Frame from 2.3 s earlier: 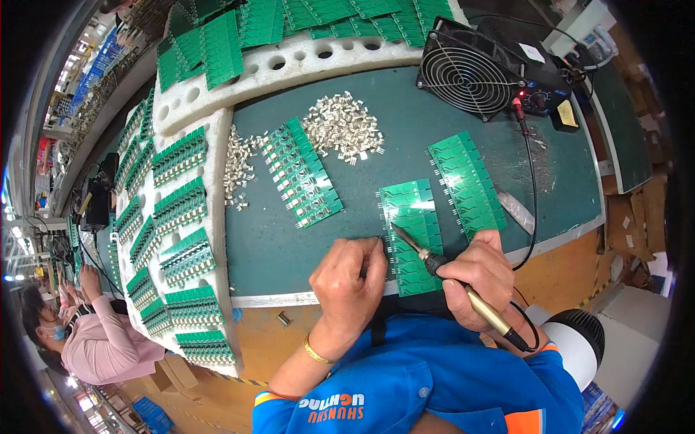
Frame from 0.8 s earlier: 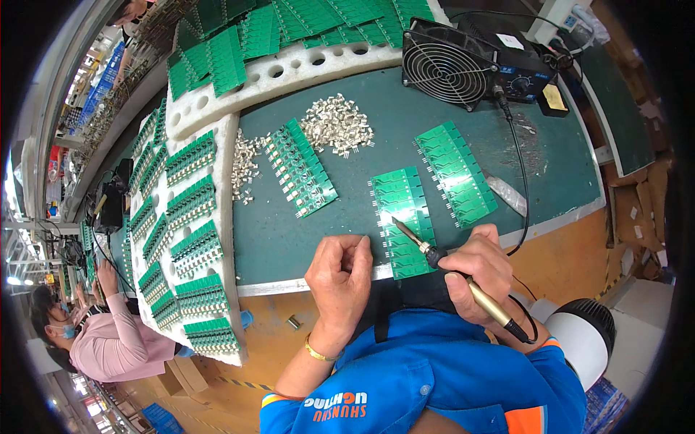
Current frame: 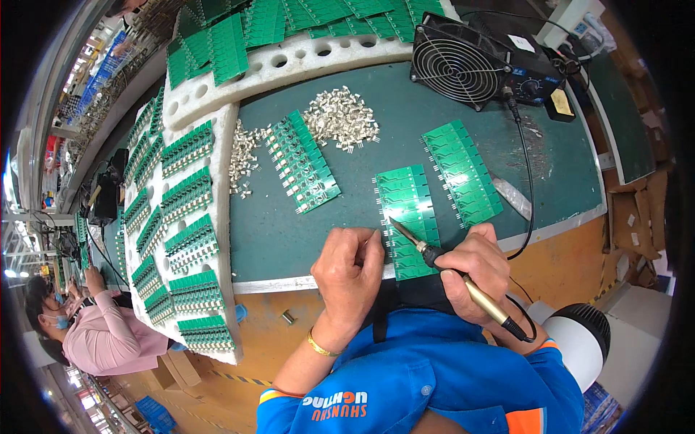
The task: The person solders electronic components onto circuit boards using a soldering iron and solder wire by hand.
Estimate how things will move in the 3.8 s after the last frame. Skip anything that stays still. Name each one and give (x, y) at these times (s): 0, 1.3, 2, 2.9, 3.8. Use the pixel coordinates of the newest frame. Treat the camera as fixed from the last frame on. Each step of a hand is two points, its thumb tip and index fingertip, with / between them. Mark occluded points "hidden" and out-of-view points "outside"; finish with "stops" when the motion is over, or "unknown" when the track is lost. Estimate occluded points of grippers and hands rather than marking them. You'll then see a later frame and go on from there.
right hand: (438, 270)/(443, 261) (437, 272)/(442, 261) (428, 289)/(440, 271) (430, 295)/(443, 272) (441, 290)/(450, 265)

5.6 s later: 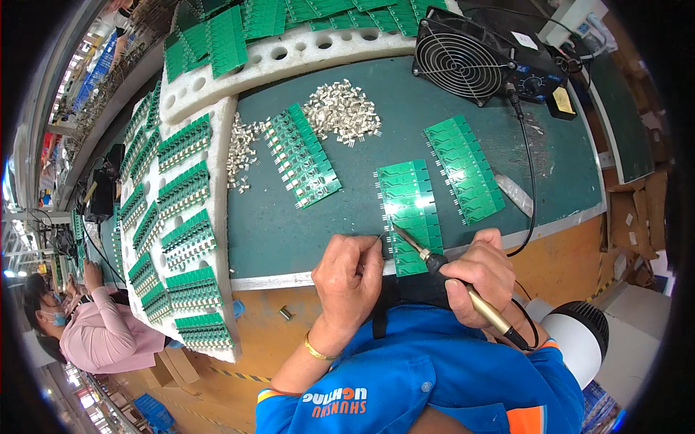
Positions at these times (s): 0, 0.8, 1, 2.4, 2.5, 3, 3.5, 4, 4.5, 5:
soldering iron with gold handle: (454, 278) (452, 280) (453, 281) (443, 296) (445, 296) (453, 294) stops
right hand: (442, 280)/(448, 268) (439, 282)/(446, 271) (439, 284)/(446, 272) (426, 304)/(436, 285) (428, 305)/(438, 286) (435, 301)/(446, 282) (439, 301)/(450, 281) (442, 298)/(449, 284) stops

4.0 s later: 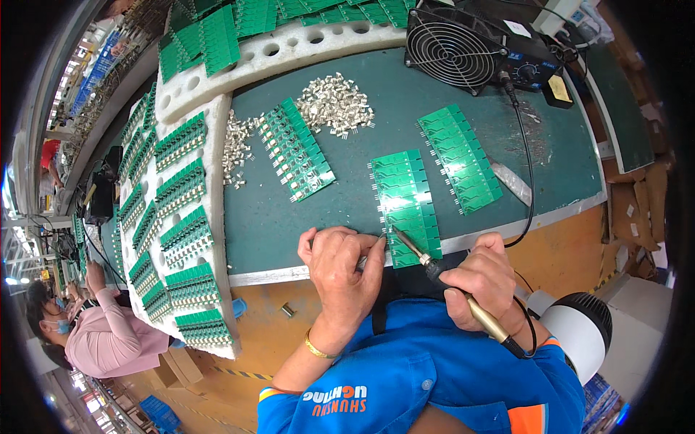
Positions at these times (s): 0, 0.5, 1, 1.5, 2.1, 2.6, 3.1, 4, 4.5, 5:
thin silver solder wire: (384, 235) (385, 237) (386, 236) (386, 237) (386, 237) (387, 238) (387, 238) (375, 237) (335, 240) (369, 242)
left hand: (377, 240)/(372, 246) (378, 242)/(373, 249) (378, 242)/(373, 249) (378, 243)/(375, 249) (378, 243)/(375, 248) (380, 245)/(375, 248) (380, 244)/(378, 248) (371, 244)/(362, 249) (330, 248)/(323, 253) (357, 248)/(357, 250)
right hand: (440, 289)/(447, 275) (439, 286)/(444, 274) (437, 285)/(444, 273) (437, 289)/(445, 275) (436, 291)/(444, 275) (433, 297)/(440, 280) (429, 303)/(439, 288) (441, 297)/(445, 285) (447, 289)/(452, 278) (443, 299)/(451, 288)

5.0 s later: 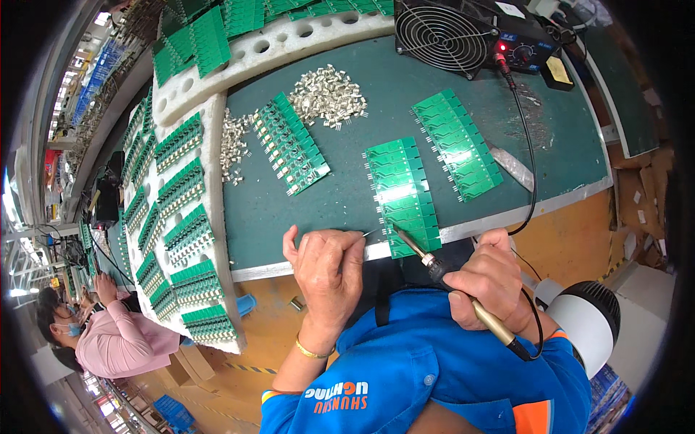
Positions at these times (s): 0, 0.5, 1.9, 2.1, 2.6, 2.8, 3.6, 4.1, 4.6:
soldering iron with gold handle: (456, 288) (457, 291) (452, 286) (450, 287) (450, 287) (450, 286) (449, 294) stops
thin silver solder wire: (368, 233) (380, 236) (379, 238) (380, 238) (381, 237) stops
left hand: (356, 240)/(355, 241) (373, 244)/(369, 247) (374, 245)/(369, 249) (373, 246)/(371, 249) (375, 244)/(371, 248) (375, 243)/(372, 247) stops
right hand: (443, 290)/(450, 278) (443, 293)/(451, 280) (440, 286)/(447, 274) (439, 288)/(446, 275) (437, 291)/(445, 274) (437, 290)/(445, 273) (436, 298)/(445, 281) (429, 305)/(441, 287) (432, 303)/(441, 290)

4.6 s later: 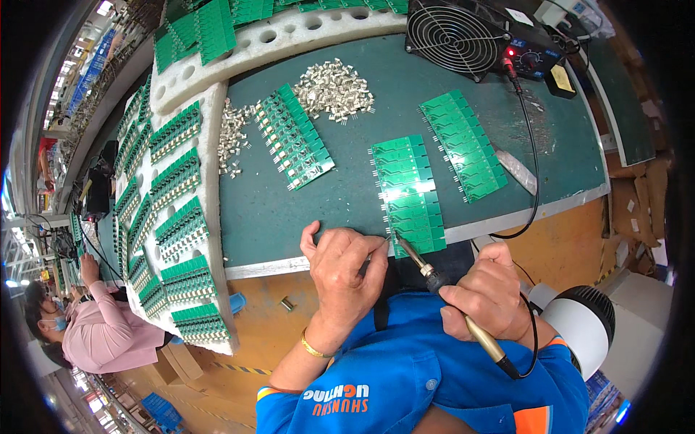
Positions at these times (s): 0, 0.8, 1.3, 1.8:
right hand: (436, 304)/(446, 290) (448, 301)/(454, 292) stops

